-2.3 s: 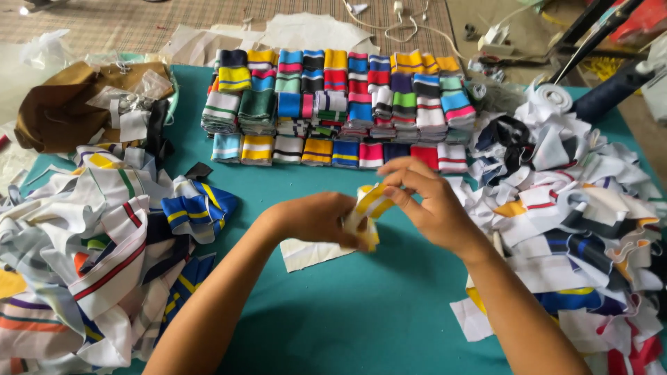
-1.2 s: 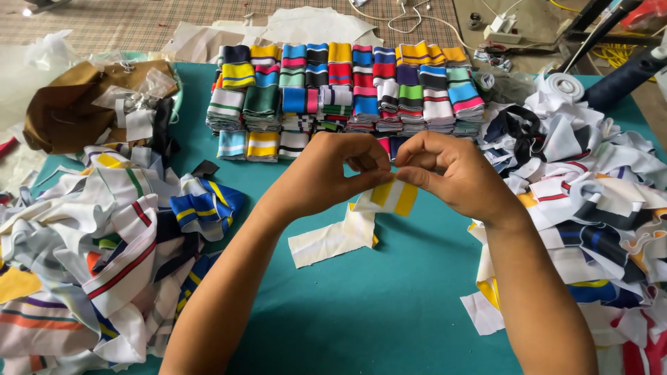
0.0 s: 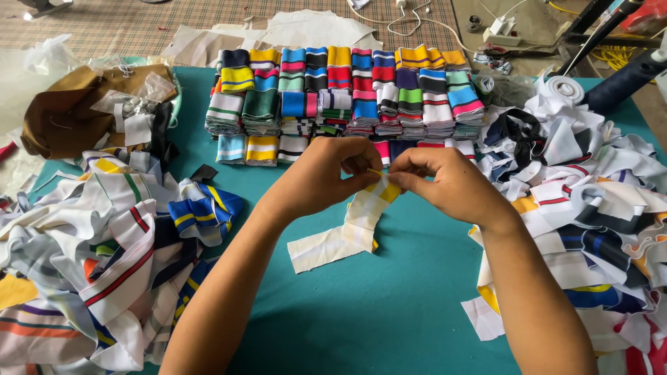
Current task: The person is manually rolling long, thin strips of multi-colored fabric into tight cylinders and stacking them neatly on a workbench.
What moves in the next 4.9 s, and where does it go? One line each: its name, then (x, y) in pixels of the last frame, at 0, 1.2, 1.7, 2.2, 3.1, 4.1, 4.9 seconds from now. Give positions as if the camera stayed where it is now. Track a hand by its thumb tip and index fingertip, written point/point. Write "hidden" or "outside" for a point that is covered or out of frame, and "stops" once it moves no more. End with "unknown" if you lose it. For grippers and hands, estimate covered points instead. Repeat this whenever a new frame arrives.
yellow and white striped fabric strip: (362, 217) (361, 219) (363, 218) (366, 205) (371, 202) (365, 208) (370, 204)
left hand: (380, 179)/(379, 171) (377, 174)/(381, 172) (380, 171)/(382, 169) (379, 173)/(374, 174) (380, 170)/(379, 167) (369, 157)/(383, 165) (381, 170)/(378, 169)
right hand: (388, 176)/(384, 175) (386, 174)/(381, 170) (385, 172)/(382, 170) (388, 163)/(380, 163) (386, 164)/(383, 155) (413, 168)/(402, 170) (399, 152)/(396, 147)

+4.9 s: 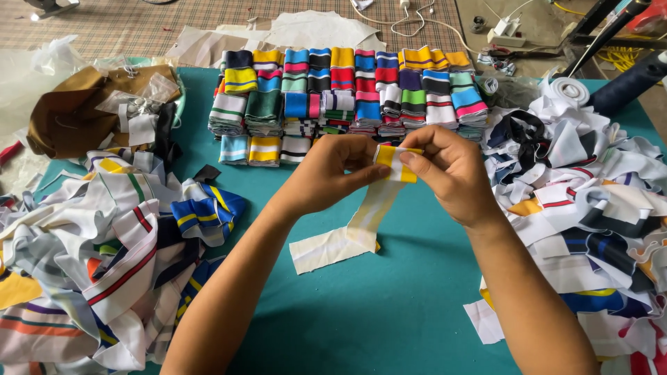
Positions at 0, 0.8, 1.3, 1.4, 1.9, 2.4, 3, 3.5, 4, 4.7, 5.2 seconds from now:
yellow and white striped fabric strip: (373, 206) (370, 206) (369, 203) (373, 205) (383, 194) (388, 198) (388, 192) (383, 187) (383, 192) (377, 189) (380, 181)
left hand: (384, 172)/(381, 171) (382, 158)/(386, 151) (381, 156)/(384, 148) (386, 160)/(386, 151) (381, 162)/(379, 162) (388, 167)/(395, 159) (385, 165)/(382, 161) (381, 159)/(371, 160) (378, 161)/(385, 160) (381, 152)/(385, 133) (398, 160)/(393, 153)
right hand: (402, 154)/(399, 149) (403, 145)/(394, 152) (389, 161)/(387, 147) (391, 158)/(391, 151) (396, 152)/(393, 140) (423, 153)/(408, 152) (408, 147)/(402, 143) (396, 154)/(394, 146) (415, 154)/(397, 150) (391, 153)/(385, 149) (390, 151)/(382, 144)

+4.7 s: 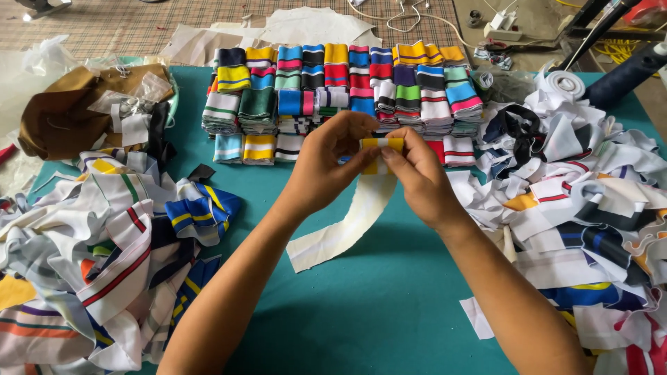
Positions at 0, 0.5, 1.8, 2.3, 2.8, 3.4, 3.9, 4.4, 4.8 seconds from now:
yellow and white striped fabric strip: (373, 187) (376, 179) (376, 177) (383, 159) (386, 174) (390, 161) (385, 155) (387, 172) (381, 163)
left hand: (376, 150)/(380, 131) (394, 158)/(389, 150) (385, 163)/(388, 138) (388, 157)/(389, 143) (384, 158)/(393, 154) (388, 165)/(386, 160) (393, 160)/(395, 149) (366, 145)/(384, 149) (380, 156)/(383, 145)
right hand: (387, 151)/(381, 147) (385, 149)/(378, 142) (394, 151)/(390, 143) (391, 151)/(388, 142) (415, 155)/(396, 146) (404, 142)/(402, 137) (389, 154)/(385, 143) (411, 153)/(399, 148) (401, 149)/(386, 140)

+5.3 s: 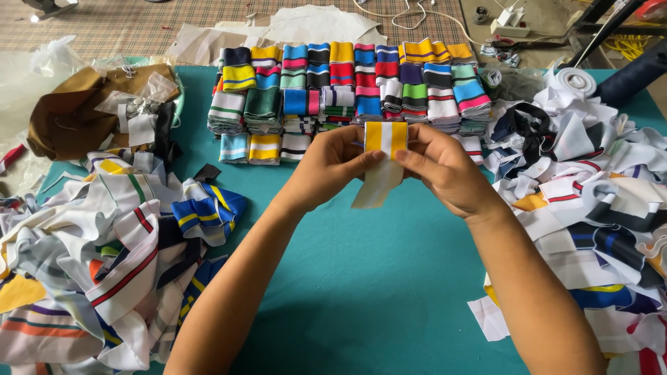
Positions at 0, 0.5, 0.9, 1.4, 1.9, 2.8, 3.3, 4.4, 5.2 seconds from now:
yellow and white striped fabric strip: (385, 153) (393, 163) (385, 163) (388, 152) (396, 161) (380, 169) (334, 145) (299, 148) (295, 152)
left hand: (389, 153)/(389, 148) (369, 144)/(384, 146) (385, 155)/(385, 138) (388, 162)/(386, 154) (375, 155)/(386, 151) (378, 162)/(377, 158) (329, 142)/(327, 140) (285, 142)/(282, 142) (238, 138)/(234, 140)
right hand: (393, 152)/(385, 143) (414, 148)/(400, 141) (402, 154)/(389, 135) (390, 149)/(381, 140) (413, 154)/(399, 146) (379, 168)/(381, 145) (381, 175)/(377, 164) (376, 193)/(369, 186) (375, 193)/(370, 188)

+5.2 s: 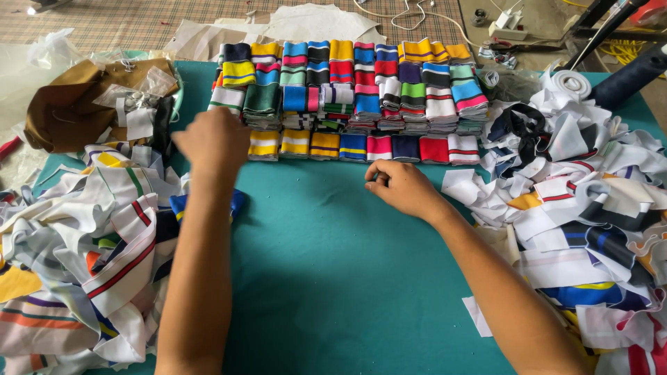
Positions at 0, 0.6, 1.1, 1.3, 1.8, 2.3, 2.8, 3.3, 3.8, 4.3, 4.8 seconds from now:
white fabric strip with black stripe: hidden hidden (230, 176) (307, 185) (364, 201) (294, 177) (254, 154) (354, 206) (398, 192) (402, 193) (391, 209)
white fabric strip with green stripe: (131, 182) (164, 189) (196, 223) (261, 225) (407, 207) (478, 155) (565, 175) (496, 221) stops
long yellow and white fabric strip: hidden hidden (145, 191) (145, 191) (145, 191) (145, 191) (145, 191) (145, 191) (138, 190) (153, 160) (167, 218)
left hand: (237, 132)/(232, 134) (181, 166)/(151, 158) (338, 183)/(370, 163) (389, 192)/(409, 182) (372, 224)/(374, 199) (259, 135)/(270, 125) (239, 123)/(255, 101) (366, 203)/(391, 189) (236, 201)/(214, 169) (158, 179)/(140, 171) (194, 161)/(190, 149)
right hand: (372, 189)/(367, 183) (368, 186)/(369, 185) (361, 209)/(355, 177) (373, 189)/(367, 179) (417, 194)/(407, 190) (545, 128)/(536, 135) (604, 128)/(595, 136) (436, 204)/(419, 144) (439, 178)/(430, 187) (436, 180)/(434, 195) (428, 182)/(418, 157)

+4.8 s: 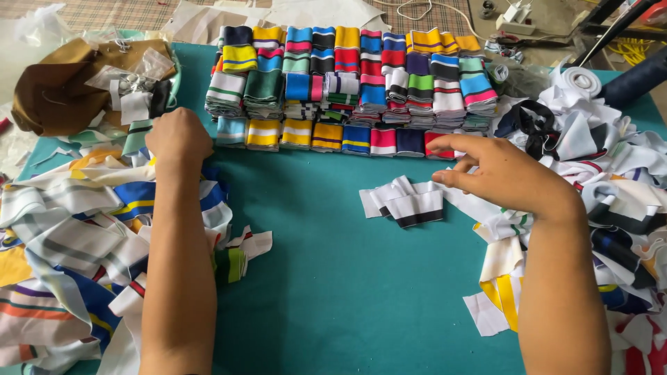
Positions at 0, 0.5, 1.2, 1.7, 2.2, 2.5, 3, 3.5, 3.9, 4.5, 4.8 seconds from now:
white fabric strip with black stripe: (406, 202) (406, 202) (406, 202) (406, 202) (406, 202) (406, 202) (397, 204) (484, 199) stops
white fabric strip with purple stripe: hidden (236, 202) (452, 125) (475, 144) (460, 147) (384, 268) (348, 265) (346, 264) (365, 271) (365, 265) (367, 260)
left hand: (193, 146)/(190, 134) (322, 140)/(319, 132) (360, 168)/(362, 160) (317, 170)/(321, 163) (282, 167)/(283, 157) (294, 202)/(313, 176) (328, 247)/(337, 207) (321, 240)/(330, 226) (399, 201)/(397, 184) (388, 222)/(403, 223) (385, 207)/(394, 203)
right hand: (437, 176)/(427, 150) (392, 184)/(385, 125) (593, 73)/(580, 71) unknown

